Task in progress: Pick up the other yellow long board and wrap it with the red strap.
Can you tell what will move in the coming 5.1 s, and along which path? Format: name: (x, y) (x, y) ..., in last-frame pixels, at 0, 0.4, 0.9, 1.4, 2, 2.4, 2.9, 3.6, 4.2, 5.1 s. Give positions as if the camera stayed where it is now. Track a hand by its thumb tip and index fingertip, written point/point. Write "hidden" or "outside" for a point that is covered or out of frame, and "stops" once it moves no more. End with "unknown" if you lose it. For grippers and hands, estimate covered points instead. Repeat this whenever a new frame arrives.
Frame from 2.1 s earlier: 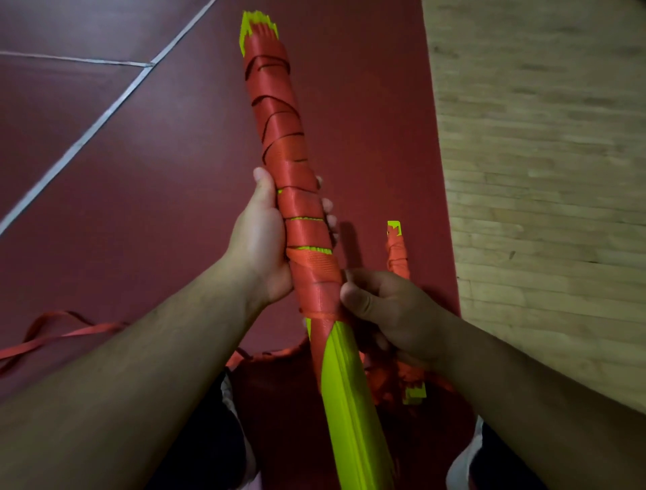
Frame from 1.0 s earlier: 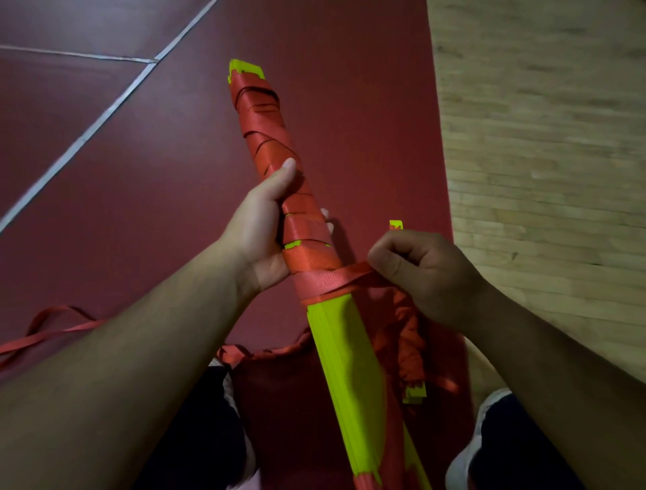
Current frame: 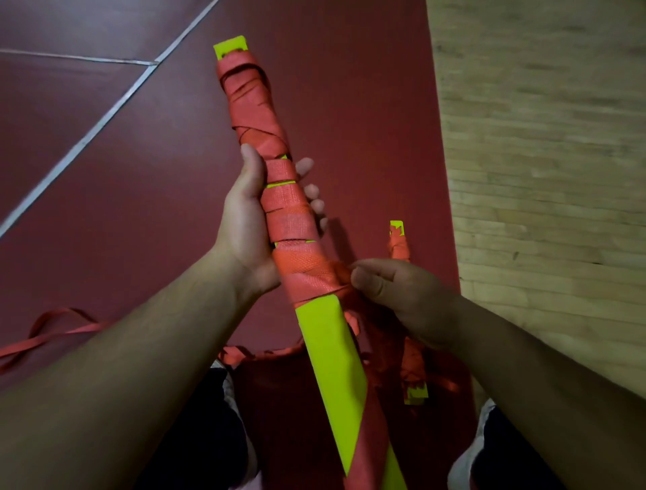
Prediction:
bundle of long yellow boards: (300, 255) (304, 248) (307, 246) (303, 255) (306, 245) (302, 259) (305, 240) (292, 252) (296, 250) (305, 251)
red strap: (343, 275) (339, 309) (343, 304) (334, 300) (360, 291) (345, 279) (336, 300) (342, 311) (353, 308) (349, 294)
left hand: (252, 145)/(316, 165) (256, 155)/(320, 174) (250, 158)/(304, 164) (287, 158)/(302, 185) (280, 158)/(304, 179) (257, 161)/(291, 183) (248, 146)/(294, 167) (293, 196)/(282, 199) (304, 201)/(293, 201) (231, 153)/(296, 181)
right hand: (342, 271)/(341, 299) (340, 283)/(336, 323) (339, 274)/(319, 320) (335, 272)/(357, 315) (356, 256)/(371, 286) (345, 262)/(347, 297) (337, 283)/(328, 318) (342, 313)/(366, 322) (361, 315)/(351, 310) (350, 268)/(312, 325)

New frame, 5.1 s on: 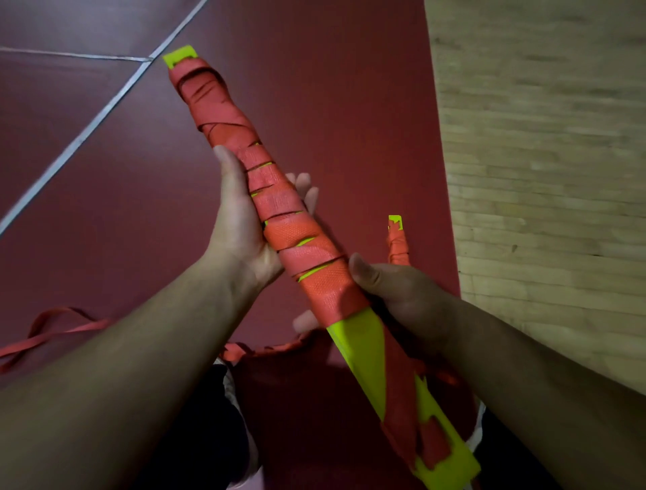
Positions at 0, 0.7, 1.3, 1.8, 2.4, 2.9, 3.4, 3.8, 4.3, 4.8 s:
bundle of long yellow boards: (301, 245) (298, 250) (303, 263) (298, 259) (298, 260) (290, 248) (300, 251) (295, 244) (302, 258) (304, 247)
red strap: (345, 288) (335, 298) (325, 308) (328, 313) (322, 308) (342, 292) (341, 278) (330, 297) (325, 292) (330, 295)
left hand: (224, 147)/(290, 174) (283, 160)/(294, 185) (308, 200)/(301, 206) (283, 156)/(297, 181) (312, 193)/(300, 209) (294, 180)/(290, 183) (302, 185)/(298, 188) (277, 145)/(305, 159) (303, 187)/(300, 198) (321, 179)/(316, 202)
right hand: (346, 262)/(309, 319) (331, 296)/(326, 317) (310, 321)/(319, 316) (334, 306)/(315, 321) (312, 298)/(323, 302) (351, 290)/(358, 302) (356, 276)/(364, 290) (333, 301)/(323, 315) (327, 283)/(321, 297) (309, 302)/(326, 311)

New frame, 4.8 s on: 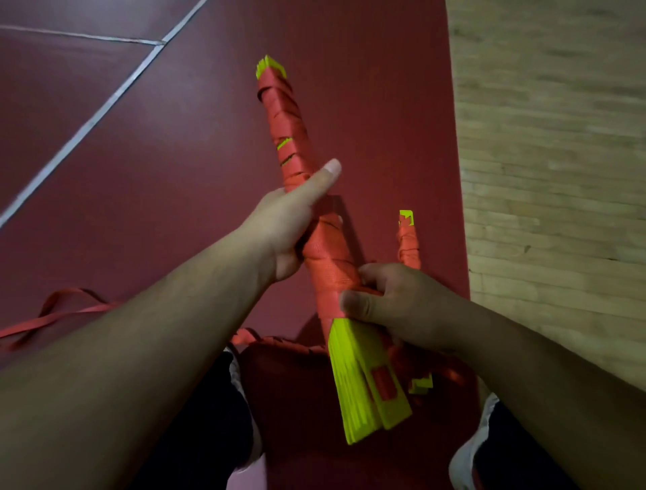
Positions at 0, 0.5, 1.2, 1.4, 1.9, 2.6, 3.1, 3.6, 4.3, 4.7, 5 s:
bundle of long yellow boards: (322, 237) (312, 219) (314, 241) (309, 225) (323, 215) (316, 216) (315, 200) (293, 186) (308, 207) (311, 204) (304, 207)
red strap: (348, 288) (354, 280) (339, 294) (352, 292) (354, 306) (356, 278) (370, 246) (340, 284) (366, 287) (354, 280) (353, 273)
left hand: (342, 168)/(335, 192) (306, 150)/(330, 165) (334, 193)/(320, 205) (325, 189)/(317, 193) (341, 179)/(331, 187) (326, 168)/(333, 178) (277, 144)/(320, 166) (269, 121)/(307, 163) (323, 181)/(326, 179) (305, 143)/(330, 173) (288, 153)/(315, 175)
right hand: (328, 294)/(342, 303) (366, 280)/(349, 300) (337, 310)/(350, 298) (359, 308)/(350, 275) (337, 298)/(349, 295) (362, 282)/(365, 301) (385, 254)/(375, 263) (331, 283)/(341, 310) (385, 241)/(356, 281) (353, 275)/(353, 312) (352, 272)/(353, 310)

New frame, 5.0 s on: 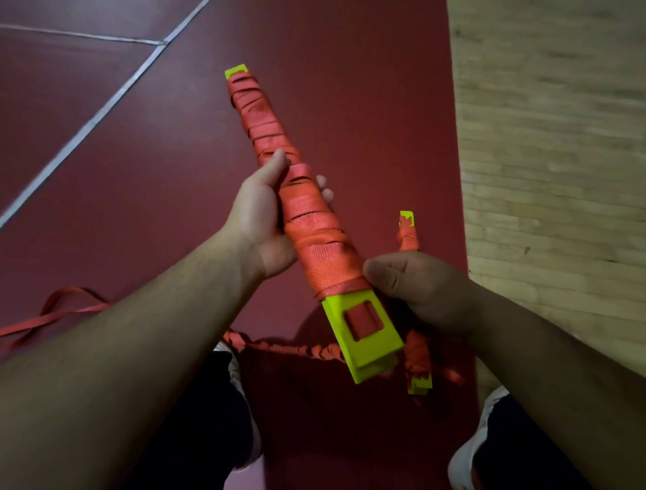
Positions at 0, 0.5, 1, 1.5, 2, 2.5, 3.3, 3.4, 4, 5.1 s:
bundle of long yellow boards: (305, 207) (301, 220) (315, 217) (340, 239) (334, 244) (331, 222) (333, 210) (336, 209) (340, 218) (366, 253)
red strap: (353, 273) (340, 285) (358, 273) (373, 268) (421, 306) (425, 259) (437, 182) (439, 183) (435, 189) (436, 190)
left hand: (290, 153)/(316, 175) (316, 183)/(309, 195) (309, 169)/(326, 193) (318, 247)/(343, 187) (345, 273)/(338, 247) (353, 253)/(345, 234) (371, 219)/(332, 215) (379, 223)/(343, 208) (382, 235)/(341, 230) (372, 295)/(384, 280)
right hand: (353, 271)/(353, 309) (341, 280)/(342, 297) (359, 277)/(339, 312) (375, 266)/(378, 293) (442, 186)/(444, 241) (425, 227)/(427, 218) (428, 196)/(415, 185) (418, 195)/(413, 179) (400, 200)/(412, 194) (396, 217)/(415, 192)

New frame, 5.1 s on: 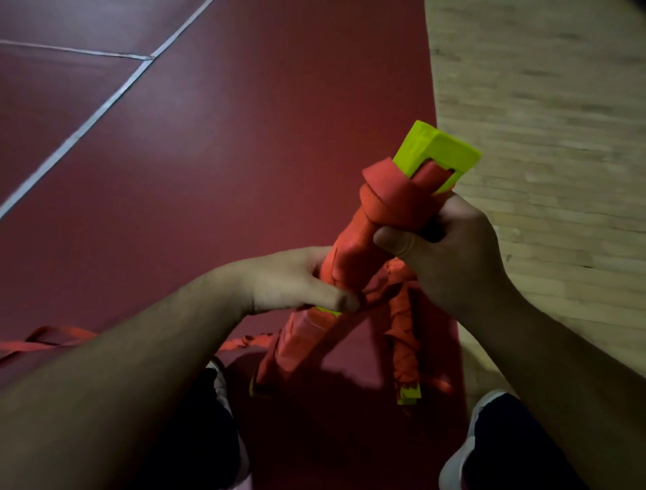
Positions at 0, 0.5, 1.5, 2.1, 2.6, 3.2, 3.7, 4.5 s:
bundle of long yellow boards: (345, 268) (342, 255) (300, 230) (306, 252) (307, 251) (301, 245) (303, 248) (306, 249)
red strap: (409, 207) (420, 200) (389, 216) (371, 225) (374, 227) (373, 233) (379, 213) (376, 219)
left hand: (353, 308)/(365, 294) (367, 265)/(352, 286) (341, 199)/(328, 201) (350, 239)/(340, 209) (341, 218)/(334, 212) (335, 213)/(327, 205) (335, 219)/(337, 204) (329, 203)/(343, 183)
right hand: (371, 234)/(390, 208) (385, 218)/(399, 209) (384, 227)/(391, 238) (374, 231)/(373, 254) (385, 226)/(378, 251) (365, 254)/(368, 263) (395, 214)/(381, 237) (377, 232)/(375, 234)

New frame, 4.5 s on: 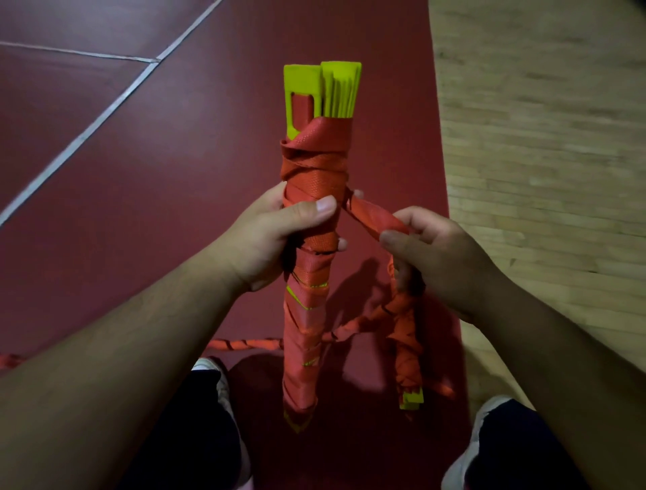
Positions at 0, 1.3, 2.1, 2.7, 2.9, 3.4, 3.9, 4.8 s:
bundle of long yellow boards: (312, 253) (328, 76) (315, 230) (269, 263) (271, 253) (278, 258) (289, 273) (303, 247)
red strap: (382, 222) (488, 12) (497, 133) (373, 248) (352, 250) (358, 239) (357, 262) (351, 263)
left hand: (335, 207)/(349, 187) outside (397, 3)/outside (302, 183)/(288, 169) (300, 196)/(292, 187) (281, 186)/(301, 189) (308, 199)/(304, 206) (317, 173)/(313, 189)
right hand: (382, 236)/(380, 237) (490, 52)/(463, 52) (470, 202)/(524, 192) (367, 269)/(372, 263) (354, 267)/(355, 267) (369, 267)/(371, 246) (373, 273)/(360, 256) (340, 281)/(344, 275)

